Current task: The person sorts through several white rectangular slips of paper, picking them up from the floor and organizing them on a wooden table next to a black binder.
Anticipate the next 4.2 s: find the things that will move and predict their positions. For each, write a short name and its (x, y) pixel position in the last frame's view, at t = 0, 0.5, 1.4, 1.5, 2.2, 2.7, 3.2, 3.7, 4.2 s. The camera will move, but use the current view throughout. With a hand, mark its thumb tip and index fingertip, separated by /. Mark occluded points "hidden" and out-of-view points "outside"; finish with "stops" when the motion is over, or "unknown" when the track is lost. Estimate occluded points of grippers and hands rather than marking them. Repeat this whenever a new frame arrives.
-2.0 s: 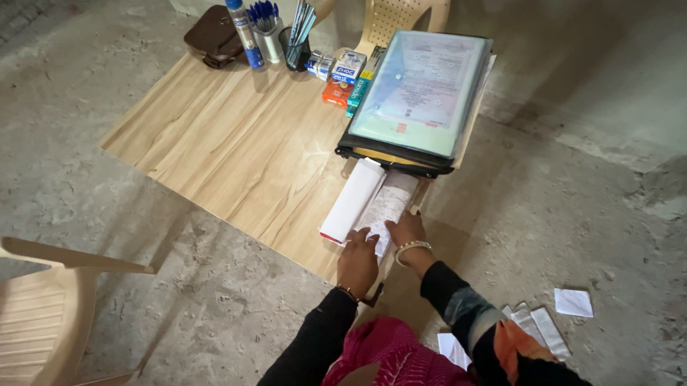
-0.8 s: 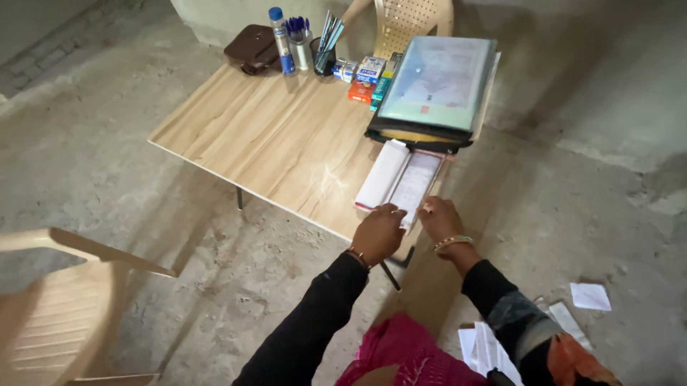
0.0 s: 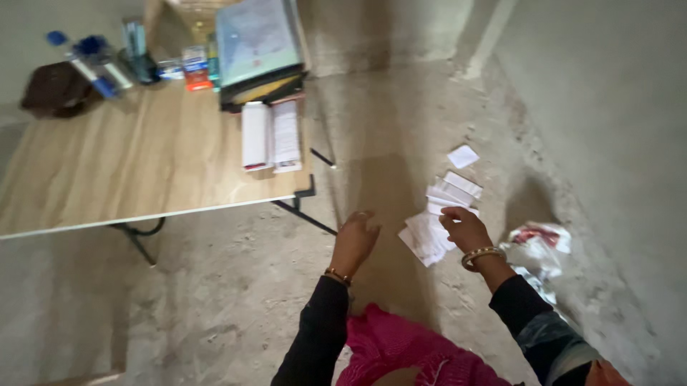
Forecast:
folded printed paper slip: (455, 194) (455, 194) (455, 194) (455, 194) (455, 194) (455, 194) (455, 194) (457, 183) (461, 179)
left hand: (378, 225)/(370, 214) (465, 242)/(455, 233) (482, 192)/(474, 188) (483, 186)/(477, 182) (500, 162)/(494, 162) (489, 175)/(483, 174) (468, 173)/(463, 177) (463, 183)/(458, 195) (461, 179)/(454, 191)
right hand: (441, 217)/(443, 212) (551, 260)/(544, 255) (560, 233)/(555, 224) (569, 230)/(560, 226) (576, 199)/(568, 189) (524, 187)/(519, 188) (485, 184)/(484, 180) (470, 196)/(475, 185) (470, 190)/(474, 187)

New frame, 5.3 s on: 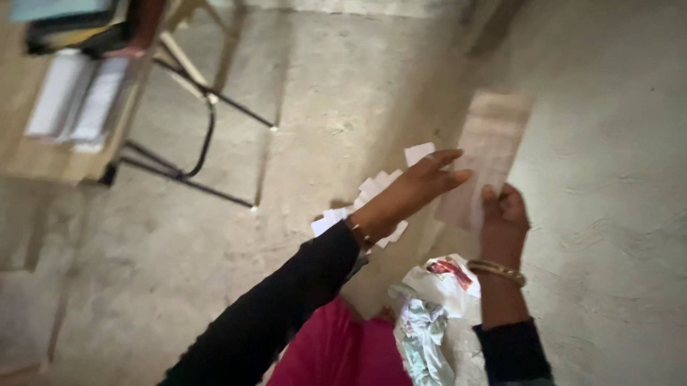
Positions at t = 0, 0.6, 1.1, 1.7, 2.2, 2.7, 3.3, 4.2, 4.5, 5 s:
folded printed paper slip: (486, 159) (330, 204) (90, 261) (41, 206) (62, 131) (117, 115) (135, 95) (50, 99) stops
left hand: (463, 178)/(461, 155) (283, 270)/(292, 209) (116, 304)/(95, 248) (85, 240)/(79, 198) (85, 171)/(74, 147) (117, 154)/(115, 137) (155, 146)/(162, 131) (94, 116)/(101, 113) (60, 147)/(72, 141) (45, 196)/(60, 185)
right hand: (487, 190)/(491, 187) (371, 219)/(374, 214) (197, 247)/(210, 223) (139, 204)/(158, 183) (126, 145)/(142, 136) (174, 140)/(183, 132) (173, 133)/(186, 127) (174, 105)/(179, 97) (190, 116)/(195, 108) (173, 147)/(173, 140)

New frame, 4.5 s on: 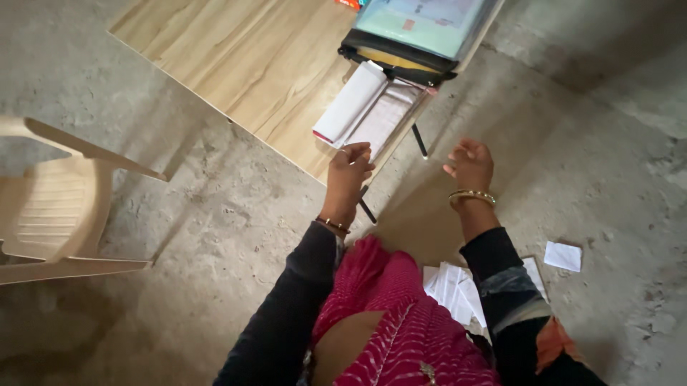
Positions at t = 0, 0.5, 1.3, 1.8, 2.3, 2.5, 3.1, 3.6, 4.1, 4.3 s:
folded paper slip with handwriting: (534, 278) (534, 278) (534, 278) (534, 278) (534, 278) (534, 278) (534, 278) (534, 278) (576, 246) (572, 245)
left hand: (366, 154)/(368, 147) (357, 205)/(362, 194) (499, 299)/(501, 284) (620, 356)/(622, 339) (656, 336)/(654, 320) (663, 319)/(663, 303) (640, 286)/(649, 278) (603, 250)/(593, 245) (564, 261)/(546, 257) (561, 260)/(543, 256)
right hand: (457, 148)/(461, 141) (453, 186)/(455, 178) (626, 349)/(626, 333) outside outside outside outside (601, 282)/(604, 280) (567, 268)/(586, 265) (567, 268)/(587, 262)

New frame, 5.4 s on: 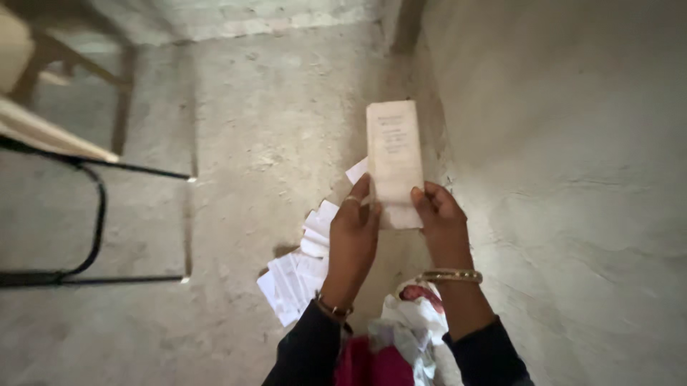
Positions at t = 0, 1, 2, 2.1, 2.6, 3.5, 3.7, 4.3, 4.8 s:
folded paper slip with handwriting: (395, 163) (283, 362) outside outside outside outside outside outside outside
left hand: (378, 210)/(365, 180) outside/(242, 323) outside outside outside outside outside outside outside
right hand: (415, 194)/(414, 190) (348, 356)/(337, 293) outside outside outside outside/(14, 238) outside/(18, 244) outside outside/(8, 223)

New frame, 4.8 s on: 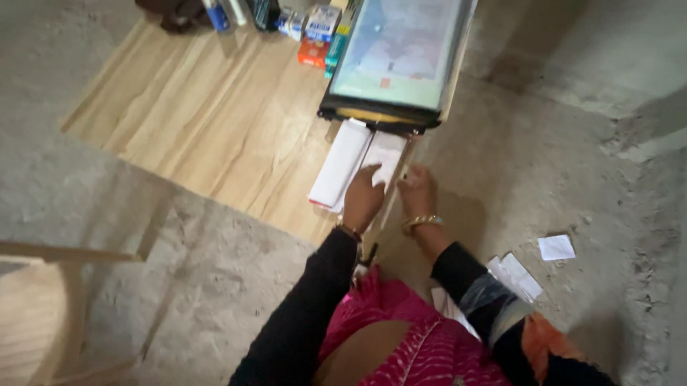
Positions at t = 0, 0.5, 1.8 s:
left hand: (380, 185)/(378, 166) (410, 196)/(413, 178) (664, 338)/(654, 319)
right hand: (399, 181)/(412, 167) (525, 201)/(532, 190) outside

